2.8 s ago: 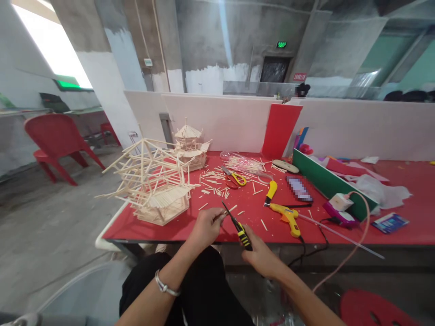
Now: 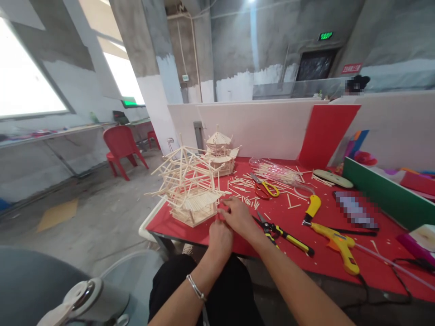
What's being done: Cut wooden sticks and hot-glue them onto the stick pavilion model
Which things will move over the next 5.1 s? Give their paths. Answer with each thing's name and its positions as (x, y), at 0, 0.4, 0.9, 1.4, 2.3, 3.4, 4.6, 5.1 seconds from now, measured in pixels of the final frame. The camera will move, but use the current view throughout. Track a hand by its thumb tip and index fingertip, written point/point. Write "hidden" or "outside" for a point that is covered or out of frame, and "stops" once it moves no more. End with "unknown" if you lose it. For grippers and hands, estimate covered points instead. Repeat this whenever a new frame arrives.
large unfinished stick pavilion model: (190, 188) (188, 185) (187, 181) (186, 177) stops
left hand: (238, 233)/(233, 224) (239, 232)/(236, 224) (235, 232)/(231, 224) (229, 219)/(229, 223) (231, 214)/(228, 219) (253, 199)/(254, 198) outside outside
right hand: (221, 209)/(221, 204) (213, 199)/(215, 200) (212, 188)/(215, 185) (281, 237)/(288, 226) (275, 183)/(277, 181) unknown

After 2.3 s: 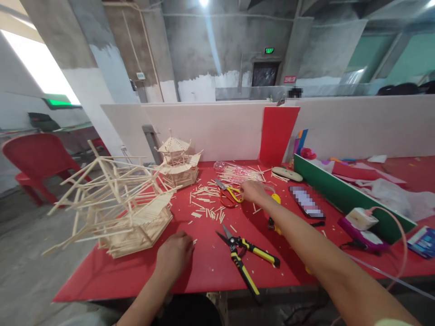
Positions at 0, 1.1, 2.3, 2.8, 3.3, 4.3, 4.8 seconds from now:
bunch of wooden chopsticks: hidden hidden outside outside outside (313, 280) (233, 278)
left hand: (192, 243)/(190, 250) (216, 217)/(219, 215) outside unknown

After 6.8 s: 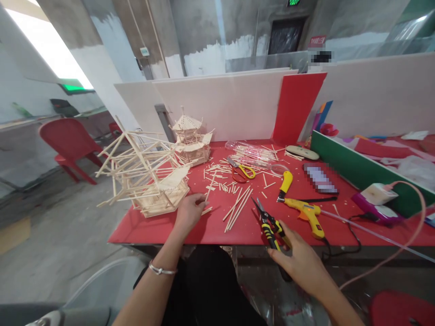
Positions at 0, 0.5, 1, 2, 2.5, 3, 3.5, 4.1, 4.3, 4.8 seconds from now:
yellow and black snips: (270, 228) (269, 230) (273, 227) (276, 237) (271, 240) (263, 248) (244, 210) (220, 191) (222, 192) (225, 193)
short wooden stick: (207, 211) hidden hidden (215, 208) (215, 212) (216, 213) hidden hidden hidden hidden
single wooden chopstick: (209, 190) (221, 202) (221, 203) (210, 197) (210, 198) (212, 200) (215, 198) (217, 206) (217, 203) (220, 203)
left hand: (206, 202)/(208, 205) (204, 210)/(207, 214) (205, 211)/(206, 214) (214, 209)/(217, 204) (216, 215)/(219, 217) (215, 218)/(220, 218) (218, 217)/(221, 218) (219, 221)/(221, 221) (218, 221)/(219, 221) (217, 217)/(220, 218)
right hand: (273, 245)/(280, 220) (271, 247)/(277, 221) (285, 237)/(270, 230) (293, 249)/(262, 238) (287, 257)/(258, 245) (269, 279)/(249, 248) (231, 222)/(237, 201) (212, 201)/(216, 189) (211, 199)/(216, 187) (215, 198)/(220, 187)

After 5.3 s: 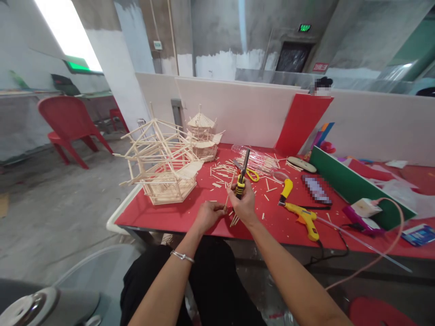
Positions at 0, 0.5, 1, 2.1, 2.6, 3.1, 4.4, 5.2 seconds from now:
yellow and black snips: (241, 184) (238, 184) (249, 221) (236, 221) (247, 231) (249, 230) (253, 231) (248, 218)
single wooden chopstick: (229, 192) (226, 190) (226, 191) (228, 198) (266, 186) (266, 186) (266, 186) (236, 199)
left hand: (226, 212)/(227, 213) (225, 210)/(225, 214) (224, 210)/(225, 216) (223, 209)/(226, 213) (232, 209)/(228, 222) (236, 205)/(231, 216) (228, 200)/(228, 202) (227, 211)/(227, 214)
right hand: (228, 188)/(235, 181) (226, 187)/(231, 181) (254, 238)/(253, 213) (243, 237)/(242, 223) (252, 257)/(242, 226) (255, 256)/(241, 227) (257, 249)/(251, 231) (256, 234)/(253, 218)

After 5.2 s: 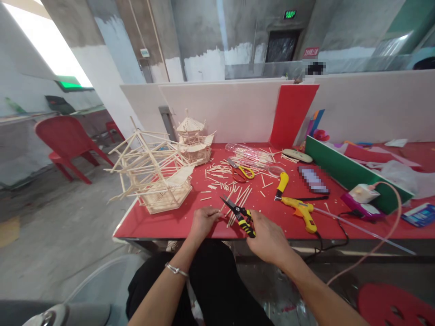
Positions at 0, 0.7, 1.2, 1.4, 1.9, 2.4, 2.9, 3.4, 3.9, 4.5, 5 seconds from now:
yellow and black snips: (242, 218) (235, 218) (231, 226) (228, 227) (230, 225) (237, 235) (241, 237) (241, 234) (242, 222) (249, 228) (253, 220)
single wooden chopstick: (225, 202) (218, 199) (214, 202) (215, 203) (217, 204) (211, 224) (226, 214) (220, 205) (220, 203) hidden hidden
left hand: (222, 214)/(223, 216) (220, 215)/(219, 218) (216, 215)/(218, 221) (214, 216)/(219, 220) (216, 216)/(219, 221) (217, 216)/(217, 226) (223, 213)/(220, 223) (218, 206)/(216, 211) (222, 204)/(220, 205) (222, 211)/(225, 215) (218, 209)/(219, 216)
right hand: (251, 233)/(248, 218) (243, 231)/(239, 216) (236, 242)/(240, 220) (232, 243)/(238, 222) (232, 243)/(237, 229) (242, 261)/(232, 233) (250, 265)/(233, 236) (249, 260)/(231, 237) (251, 238)/(244, 225) (257, 245)/(246, 226) (260, 238)/(254, 222)

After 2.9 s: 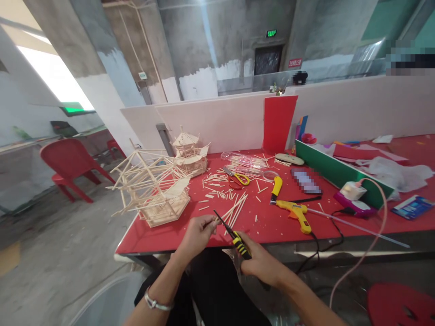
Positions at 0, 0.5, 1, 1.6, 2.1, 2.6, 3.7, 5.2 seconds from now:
yellow and black snips: (238, 243) (238, 240) (239, 229) (246, 234) (250, 226) (237, 226) (232, 233) (231, 231)
left hand: (218, 220)/(217, 230) (214, 214)/(214, 220) (219, 212)/(217, 213) (220, 219)/(222, 223) (216, 217)/(217, 224) (218, 216)/(219, 216) (216, 222)/(220, 224) (218, 222)/(221, 226)
right hand: (246, 270)/(231, 243) (245, 265)/(228, 244) (249, 244)/(242, 231) (254, 250)/(244, 232) (257, 243)/(251, 228) (248, 240)/(243, 229) (235, 249)/(239, 233) (240, 249)/(238, 234)

